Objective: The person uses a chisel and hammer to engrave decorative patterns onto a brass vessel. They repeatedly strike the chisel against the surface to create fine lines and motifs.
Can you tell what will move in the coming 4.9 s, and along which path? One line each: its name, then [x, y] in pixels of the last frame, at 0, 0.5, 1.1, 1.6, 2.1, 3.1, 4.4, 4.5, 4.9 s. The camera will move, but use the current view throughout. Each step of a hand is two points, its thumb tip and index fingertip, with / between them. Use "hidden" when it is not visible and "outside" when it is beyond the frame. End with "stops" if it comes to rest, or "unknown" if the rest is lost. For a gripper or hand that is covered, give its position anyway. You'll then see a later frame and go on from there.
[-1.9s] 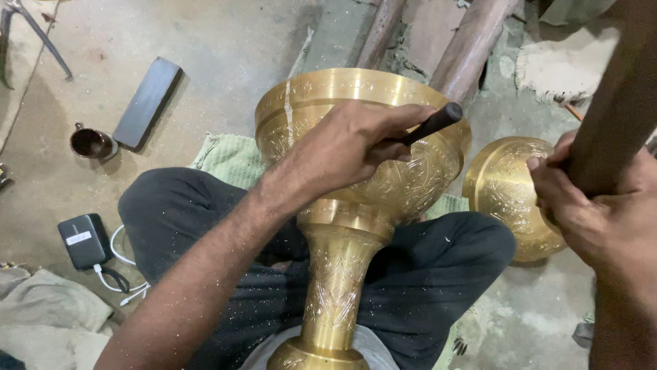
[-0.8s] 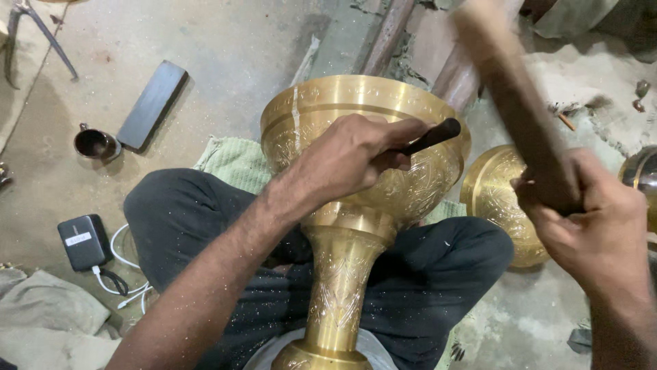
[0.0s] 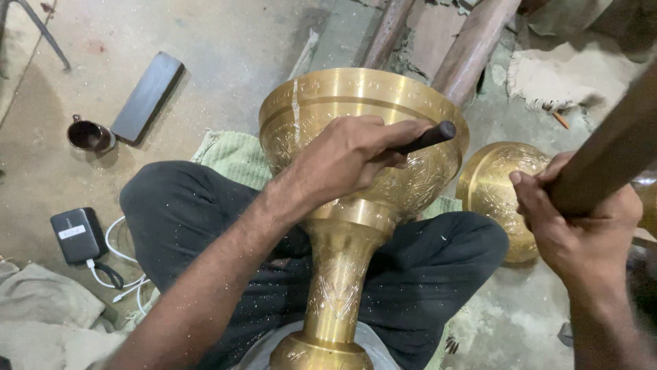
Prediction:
dark metal chisel: [417, 141] [497, 147] [640, 144] outside outside [526, 155] [332, 252] [324, 267] [306, 305]
flat wooden hammering stick: [614, 139] outside outside outside outside [625, 91] outside [464, 216] outside
left hand: [400, 153]/[428, 125] [461, 162]/[515, 128] [568, 155]/outside outside outside [522, 177]/[554, 111] [334, 264]/[334, 228] [326, 265]/[327, 239] [328, 311]/[306, 283]
right hand: [516, 187]/[532, 175] [627, 199]/[647, 188] outside outside outside outside [591, 313]/[608, 259] [572, 332]/[595, 267] [573, 331]/[592, 285]

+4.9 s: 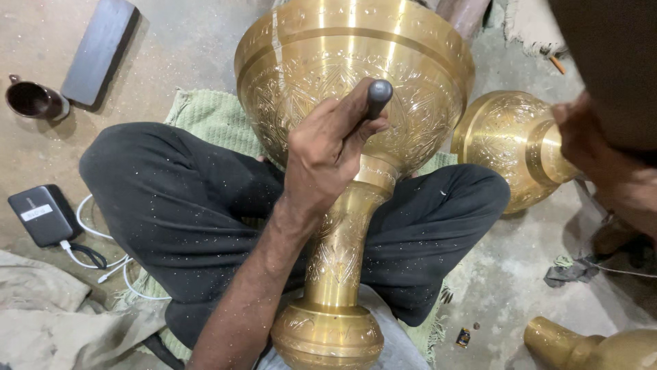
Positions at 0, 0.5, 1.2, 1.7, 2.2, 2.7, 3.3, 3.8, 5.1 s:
dark metal chisel: [370, 108] [345, 112] [291, 119] [265, 119] [246, 114] [258, 96] [275, 104] [258, 129] [167, 110]
flat wooden hammering stick: [614, 62] [497, 79] [341, 96] [314, 100] [292, 106] [334, 91] [324, 91] [322, 117] [244, 91]
left hand: [382, 120]/[375, 77] [350, 125]/[346, 91] [302, 137]/[289, 104] [272, 131]/[258, 103] [252, 128]/[241, 99] [259, 111]/[258, 83] [264, 112]/[276, 94] [249, 128]/[264, 121] [169, 118]/[161, 93]
right hand: [551, 148]/[566, 118] [511, 155]/[522, 124] [390, 156]/[395, 130] [347, 156]/[350, 137] [308, 150]/[317, 124] [326, 137]/[336, 133] [327, 142]/[336, 140] [311, 161]/[318, 161] [251, 142]/[256, 129]

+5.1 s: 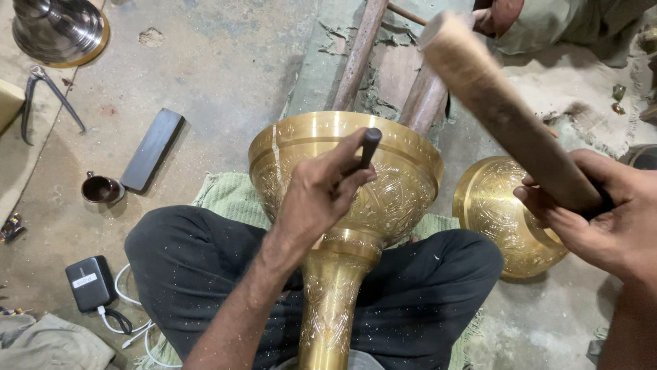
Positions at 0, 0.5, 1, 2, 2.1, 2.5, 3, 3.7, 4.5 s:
dark metal chisel: [365, 154] [338, 179] [326, 192] [308, 222] [311, 223] [310, 227] [323, 234] [320, 252] [313, 253]
flat wooden hammering stick: [513, 115] [433, 131] [378, 156] [516, 175] [519, 168] [477, 187] [379, 226] [356, 245] [351, 242]
left hand: [364, 165]/[363, 129] [341, 196]/[340, 162] [328, 207]/[326, 179] [316, 234]/[305, 206] [317, 237]/[310, 207] [316, 240]/[309, 216] [319, 245]/[318, 223] [316, 259]/[313, 235] [318, 271]/[311, 243]
right hand: [524, 197]/[529, 176] [487, 201]/[488, 172] [448, 202]/[451, 187] [464, 201]/[476, 189] [475, 214]/[487, 196] [473, 234]/[463, 203] [442, 281]/[412, 227] [439, 298]/[402, 252] [417, 305]/[395, 263]

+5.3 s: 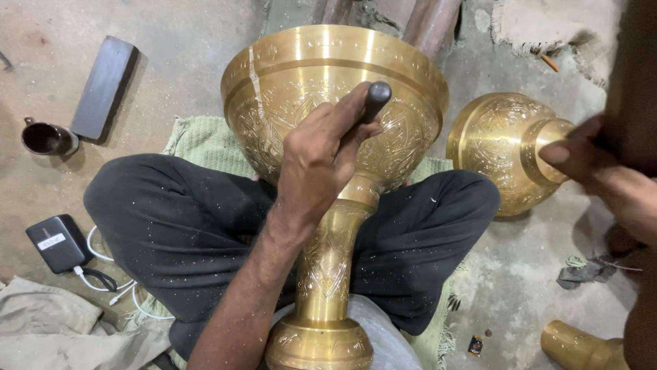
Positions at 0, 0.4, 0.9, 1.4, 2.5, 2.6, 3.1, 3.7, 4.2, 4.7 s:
dark metal chisel: [369, 109] [371, 113] [353, 140] [363, 142] [369, 142] [371, 142] [366, 146] [367, 150] [370, 160] [373, 162]
flat wooden hammering stick: [634, 82] [612, 71] [589, 97] [434, 112] [509, 131] [503, 139] [500, 147] [430, 139] [440, 144] [438, 154]
left hand: [374, 129]/[372, 84] [366, 134]/[370, 96] [358, 157]/[353, 121] [364, 157]/[357, 125] [373, 159]/[370, 125] [370, 163]/[369, 127] [367, 162]/[368, 127] [358, 164]/[371, 144] [351, 169]/[377, 144] [345, 161]/[384, 145]
right hand: [544, 145]/[553, 146] [532, 154]/[539, 155] [521, 157]/[529, 144] [512, 184]/[521, 163] [497, 175]/[502, 157] [494, 172]/[494, 154] [466, 182]/[486, 175] [472, 199]/[488, 188] [467, 215]/[483, 209] [445, 222]/[467, 213]

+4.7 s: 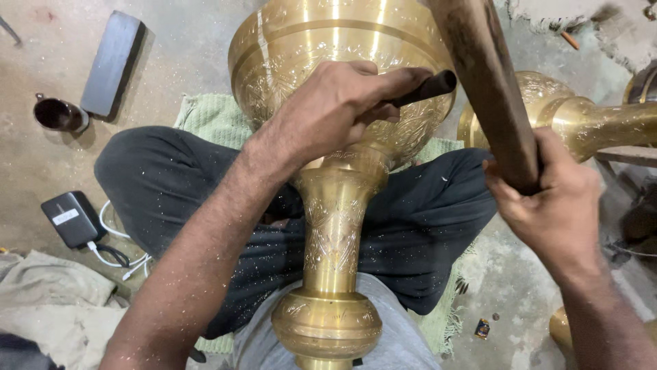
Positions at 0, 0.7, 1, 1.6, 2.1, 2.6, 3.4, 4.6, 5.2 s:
dark metal chisel: [419, 92] [413, 93] [416, 92] [421, 80] [439, 70] [439, 65] [438, 52] [440, 78] [429, 66]
flat wooden hammering stick: [489, 87] [518, 158] [476, 87] [527, 82] [612, 92] [541, 127] [609, 97] [530, 93] [529, 95]
left hand: [386, 95]/[435, 68] [399, 99]/[432, 72] [396, 88]/[434, 69] [389, 96]/[434, 60] [418, 79]/[447, 52] [417, 74]/[448, 42] [416, 67]/[449, 32] [416, 86]/[440, 64] [407, 82]/[433, 47]
right hand: [493, 165]/[519, 153] [483, 157]/[499, 158] [482, 160]/[503, 152] [496, 150]/[518, 149] [537, 140]/[553, 136] [516, 136]/[530, 134] [551, 123]/[568, 117] [506, 145]/[520, 144] [502, 125]/[517, 119]

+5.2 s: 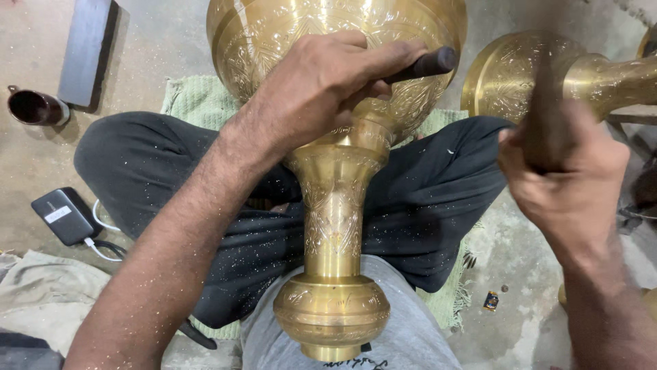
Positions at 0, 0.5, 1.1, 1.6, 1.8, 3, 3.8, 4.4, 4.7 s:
dark metal chisel: [417, 68] [402, 55] [402, 58] [403, 59] [400, 61] [380, 78] [233, 108] [252, 180] [263, 199]
flat wooden hammering stick: [547, 98] [503, 77] [622, 70] [536, 62] [474, 57] [478, 67] [450, 104] [382, 236] [374, 237]
left hand: [390, 88]/[421, 42] [388, 75]/[411, 30] [384, 84]/[404, 40] [390, 83]/[407, 38] [390, 82]/[402, 47] [389, 87]/[388, 51] [254, 109]/[229, 96] [261, 181]/[248, 170] [271, 201]/[259, 190]
right hand: [512, 136]/[531, 128] [517, 120]/[532, 110] [555, 107]/[564, 102] [525, 105]/[539, 96] [507, 104]/[522, 86] [492, 101]/[500, 79] [481, 166]/[487, 154] [402, 253]/[393, 231] [428, 95]/[428, 78]

